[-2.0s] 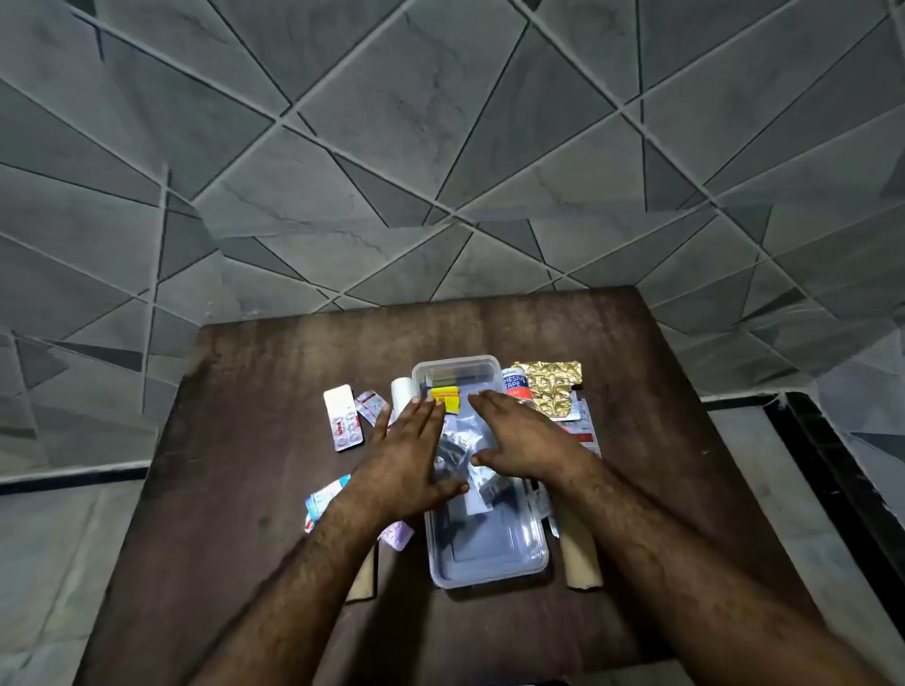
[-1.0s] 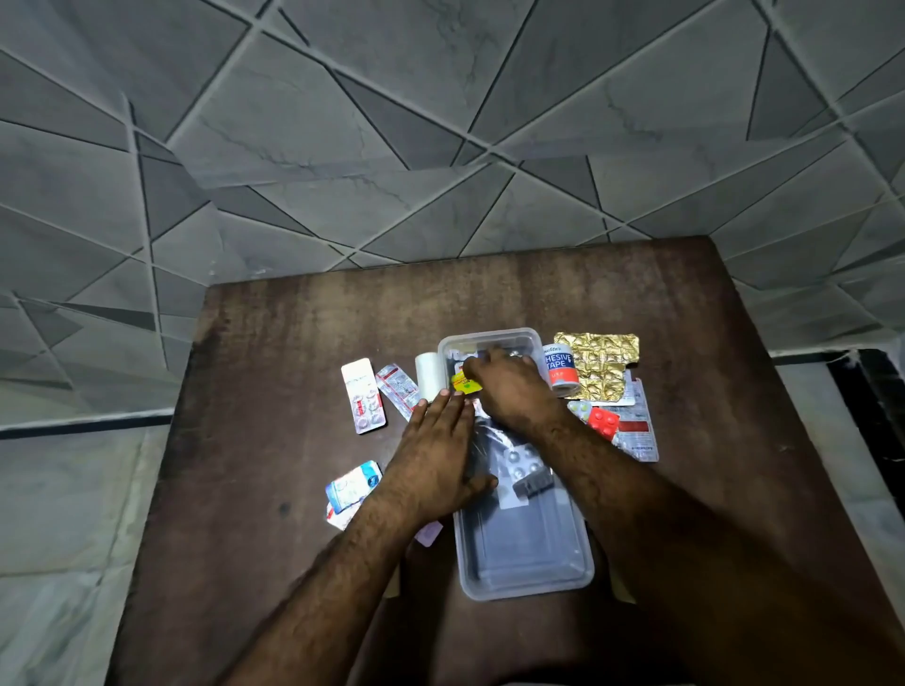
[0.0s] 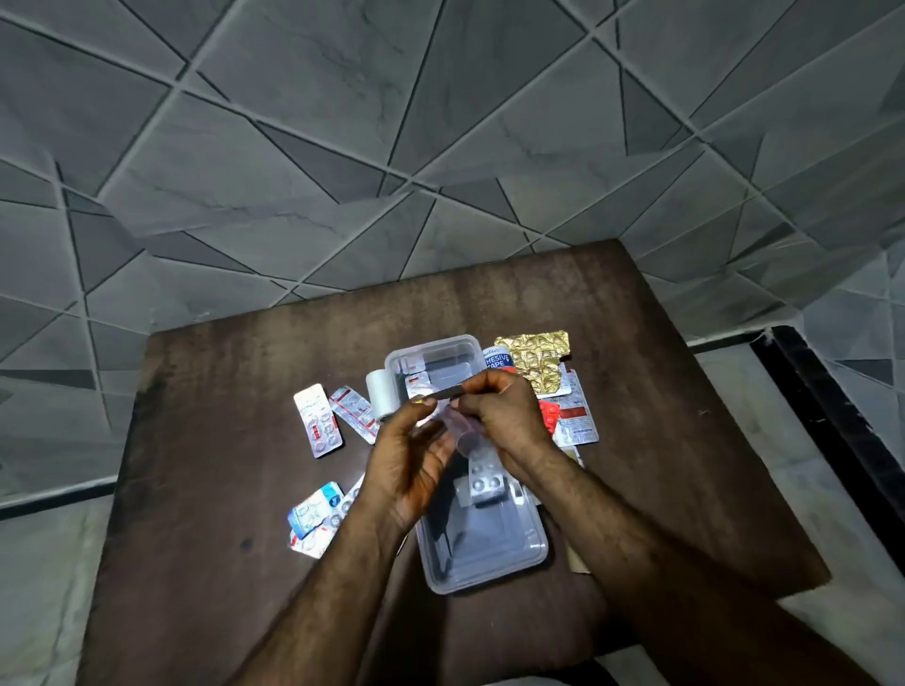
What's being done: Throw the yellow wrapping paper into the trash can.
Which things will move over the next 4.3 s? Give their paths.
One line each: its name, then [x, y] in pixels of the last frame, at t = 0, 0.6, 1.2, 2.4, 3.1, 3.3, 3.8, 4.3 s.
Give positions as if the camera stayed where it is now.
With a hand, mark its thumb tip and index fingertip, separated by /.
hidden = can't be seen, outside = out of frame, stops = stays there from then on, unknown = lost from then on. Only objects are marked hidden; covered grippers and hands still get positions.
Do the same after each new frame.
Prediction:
clear wrapper with yellow label: [450, 407] [505, 412] [733, 368] [750, 459] [731, 462] [731, 462] [731, 462] hidden
left hand: [443, 406]/[447, 392] [503, 407]/[497, 378] [762, 375]/[748, 348] [763, 441]/[772, 441] [751, 447]/[732, 450] [770, 440]/[762, 434] [868, 381]/[849, 363] [889, 315]/[880, 271]
right hand: [454, 405]/[456, 394] [528, 388]/[518, 383] [778, 368]/[768, 356] [764, 451]/[766, 455] [759, 474]/[753, 475] [779, 461]/[773, 464] [885, 389]/[881, 388] outside

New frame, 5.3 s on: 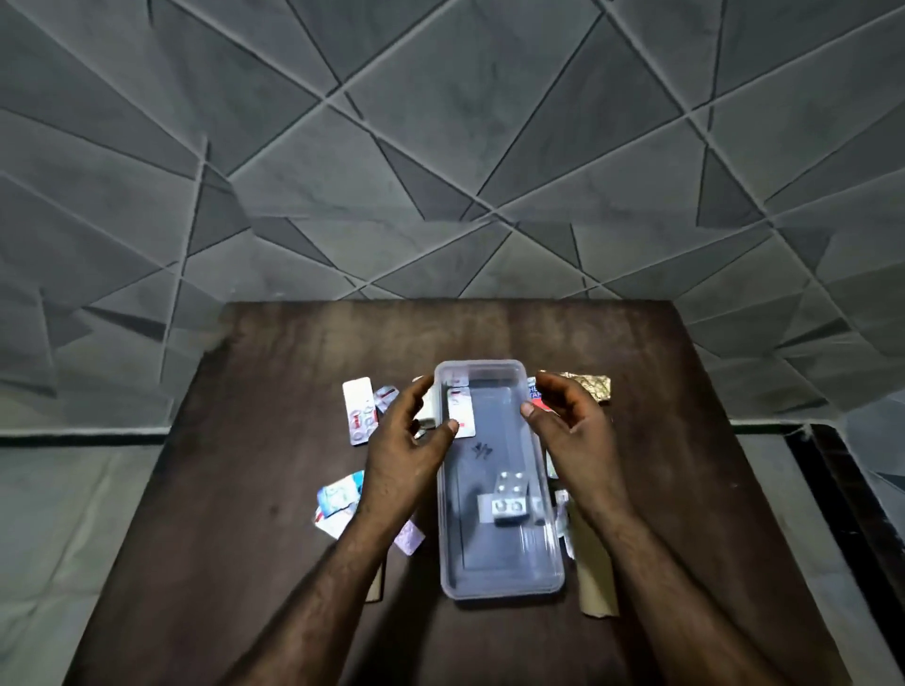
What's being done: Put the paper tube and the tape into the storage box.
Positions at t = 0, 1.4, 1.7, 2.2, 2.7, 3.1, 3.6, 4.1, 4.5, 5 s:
long brown paper tube: [593, 566] [593, 566] [593, 566] [591, 552] [595, 547] [562, 437] [509, 415] [463, 419] stops
short brown paper tube: [376, 583] [376, 583] [376, 583] [376, 583] [380, 590] [450, 445] [469, 418] [504, 399] stops
left hand: [456, 421]/[436, 377] [404, 500]/[401, 470] [403, 493]/[403, 469] [408, 512]/[396, 475] [392, 534]/[373, 505] [461, 421]/[438, 396] [464, 389]/[461, 373] [433, 363]/[437, 348] [422, 438]/[411, 379] [429, 413]/[414, 371]
right hand: [523, 406]/[532, 377] [566, 484]/[570, 459] [563, 514]/[588, 488] [563, 518]/[590, 487] [571, 511]/[598, 479] [538, 403]/[576, 379] [489, 385]/[515, 359] [520, 374]/[521, 352] [537, 416]/[535, 372] [538, 416]/[551, 372]

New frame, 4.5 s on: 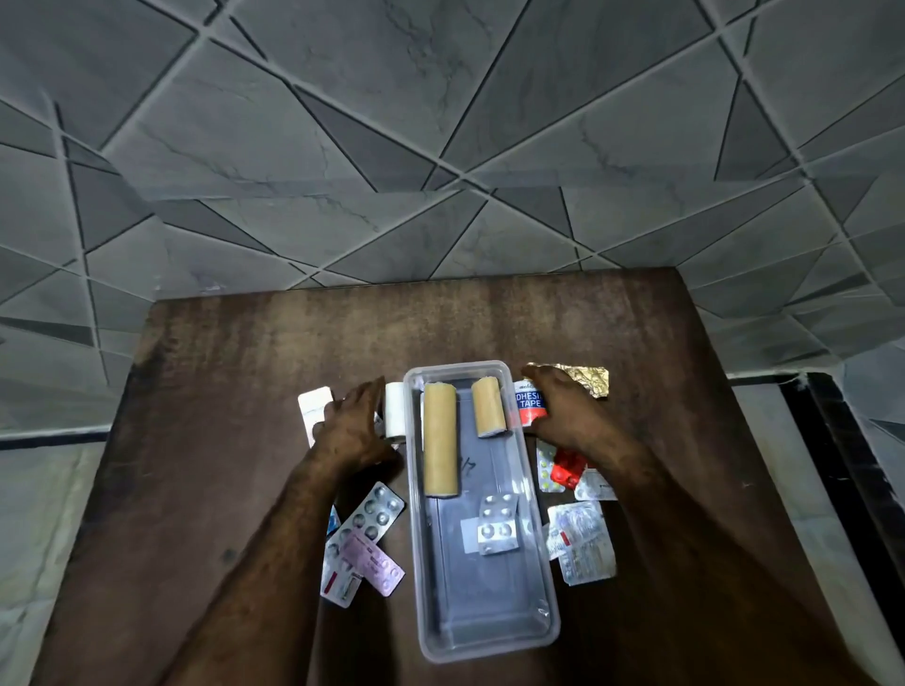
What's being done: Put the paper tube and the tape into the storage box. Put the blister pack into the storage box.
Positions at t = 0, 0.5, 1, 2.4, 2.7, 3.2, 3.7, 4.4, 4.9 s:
white tape roll: [394, 410] [385, 403] [462, 460] [453, 530] [444, 536] stops
red and blue adhesive tape spool: [530, 402] [540, 400] [510, 437] [493, 463] stops
long silver blister pack with round pills: [371, 518] [371, 518] [371, 518] [371, 518] [371, 518] [381, 529] [378, 517] [465, 580] [466, 577]
small silver blister pack with red mark: [573, 529] [573, 529] [573, 529] [573, 529] [573, 529] [572, 533] [588, 493] [512, 567] [491, 579]
left hand: [395, 457]/[380, 384] [398, 435]/[380, 380] [467, 503]/[453, 408] [478, 560]/[445, 459] [379, 532]/[352, 504] [384, 548]/[362, 527] [363, 514]/[360, 515] [451, 571]/[443, 562] [387, 534]/[391, 525]
right hand: [527, 426]/[523, 370] [527, 427]/[541, 371] [513, 468]/[507, 396] [500, 478]/[508, 403] [572, 506]/[585, 482] [572, 537]/[584, 504] [605, 493]/[612, 475] [497, 533]/[489, 527] [557, 501]/[551, 486]

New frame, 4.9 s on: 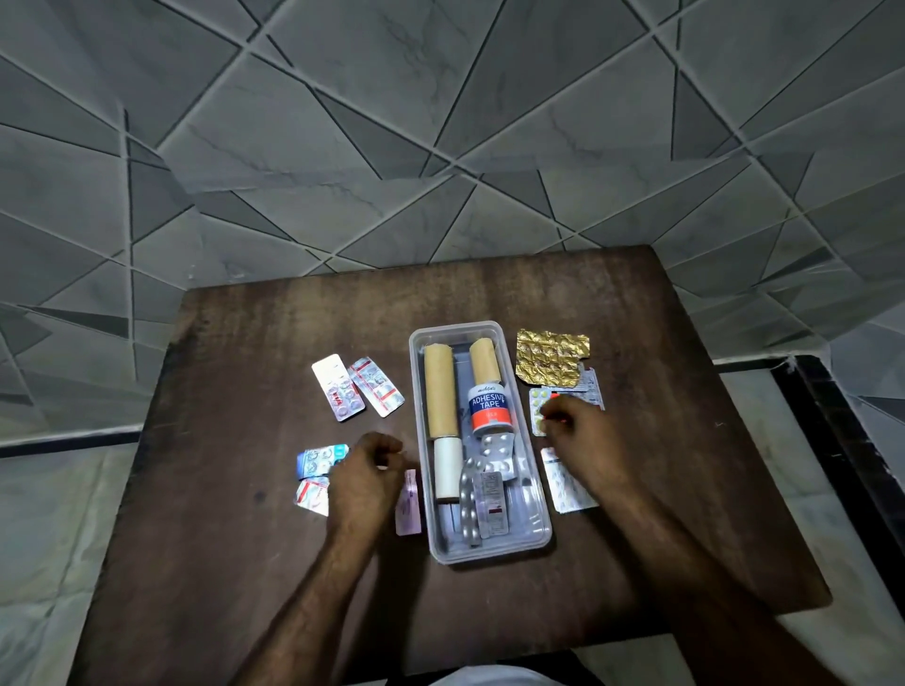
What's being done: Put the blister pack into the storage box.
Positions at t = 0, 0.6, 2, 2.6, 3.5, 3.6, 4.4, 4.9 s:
pink blister pack: [407, 504] [407, 491] [432, 373] [438, 375] [438, 375] [438, 375] hidden hidden
wide silver blister pack: [567, 482] [566, 467] [471, 363] [470, 370] [470, 370] [470, 370] hidden hidden
white blister pack with red logo: [338, 388] [338, 388] [338, 388] [338, 388] [335, 363] [347, 356] [480, 430] [475, 456]
gold foil blister pack: [550, 358] [550, 358] [550, 358] [550, 358] [548, 347] [558, 340] [463, 363] [458, 366]
left hand: [399, 456]/[402, 449] [424, 503]/[394, 492] [425, 354]/[425, 359] [386, 346]/[384, 341] [360, 374]/[325, 371] [369, 369]/[338, 365] [499, 457]/[471, 427] [470, 430]/[452, 419]
right hand: [544, 426]/[539, 416] [544, 499]/[596, 456] [487, 363]/[487, 346] [525, 342]/[526, 341] [554, 363]/[566, 365] [565, 354]/[571, 355] [486, 372]/[493, 374] [526, 376]/[531, 377]

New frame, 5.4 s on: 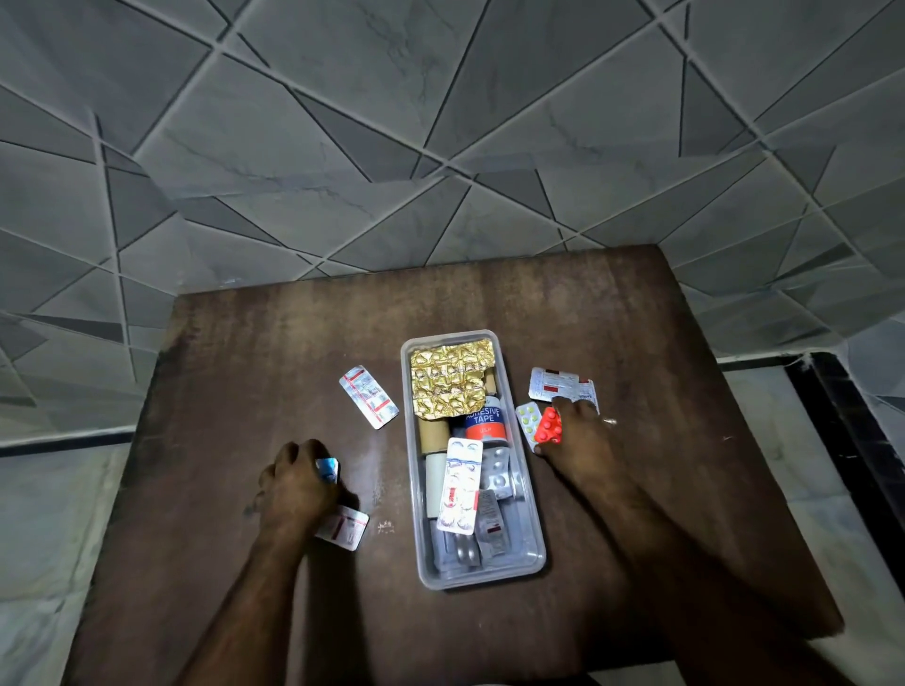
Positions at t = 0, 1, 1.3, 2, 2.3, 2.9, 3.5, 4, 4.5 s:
blue blister pack: [327, 470] [409, 431] [458, 454] [451, 465] stops
small red blister pack: [549, 426] [504, 425] [493, 474] stops
white blister pack with red stripe: [341, 526] [341, 526] [341, 526] [341, 526] [338, 517] [335, 522] [323, 521] [340, 461] [479, 520]
blister pack with yellow pills: [529, 424] [529, 424] [529, 424] [529, 424] [532, 425] [528, 424] [533, 431] [531, 412] [509, 510]
left hand: [335, 483]/[327, 460] [410, 441]/[406, 426] [440, 472]/[442, 450] [354, 469]/[332, 444] [364, 540]/[328, 504] [344, 535]/[320, 494] [306, 530]/[299, 501] [299, 440]/[305, 428] [466, 482]/[469, 473]
right hand: [536, 453]/[555, 409] [507, 427]/[504, 412] [496, 460]/[483, 441] [537, 424]/[547, 410] [530, 451]/[547, 417] [522, 419]/[549, 431] [527, 425]/[528, 417] [540, 392]/[538, 386] [502, 486]/[494, 481]

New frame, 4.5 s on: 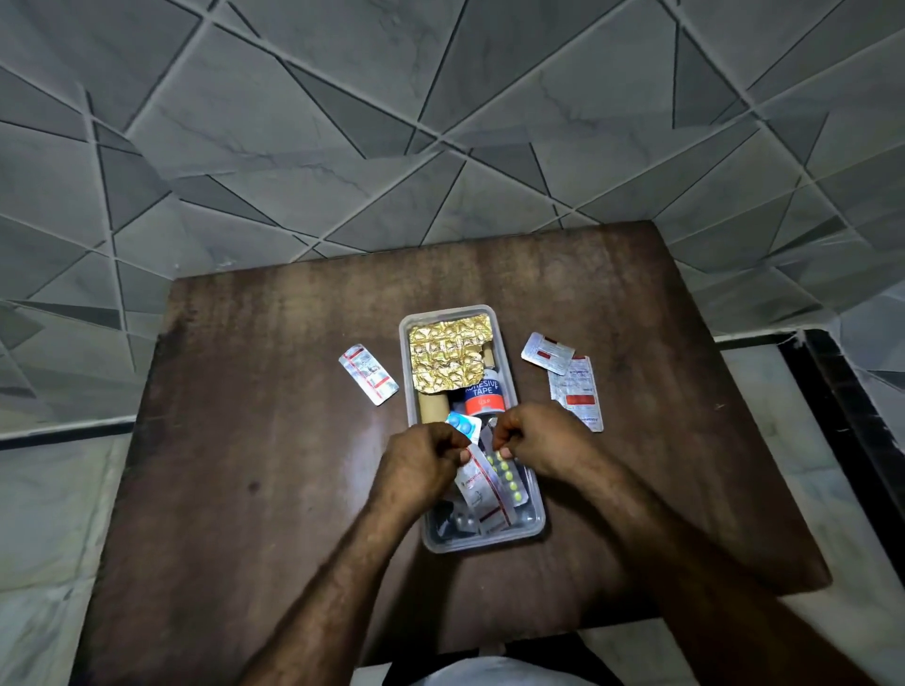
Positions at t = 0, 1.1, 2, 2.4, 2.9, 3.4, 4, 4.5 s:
blister pack with yellow pills: [509, 477] [510, 497] [510, 497] [510, 497] hidden hidden hidden hidden
silver blister pack with red and blue print: [368, 373] [368, 373] [364, 373] [356, 388] [448, 473] stops
large silver blister pack with red band: [577, 396] [577, 396] [565, 383] [572, 387] [489, 455] [486, 461] [501, 483] [501, 483]
left hand: [466, 450]/[469, 441] [407, 377]/[411, 376] [362, 369]/[352, 379] [347, 392]/[352, 391] [441, 474]/[427, 481] [437, 482]/[427, 485] [418, 414]/[408, 411] [401, 367]/[400, 382]
right hand: [502, 453]/[494, 449] [544, 386]/[553, 384] [541, 409]/[588, 384] [540, 401]/[581, 382] [465, 481]/[506, 430] [466, 498]/[498, 450] [529, 404]/[553, 384] [548, 374]/[549, 333]

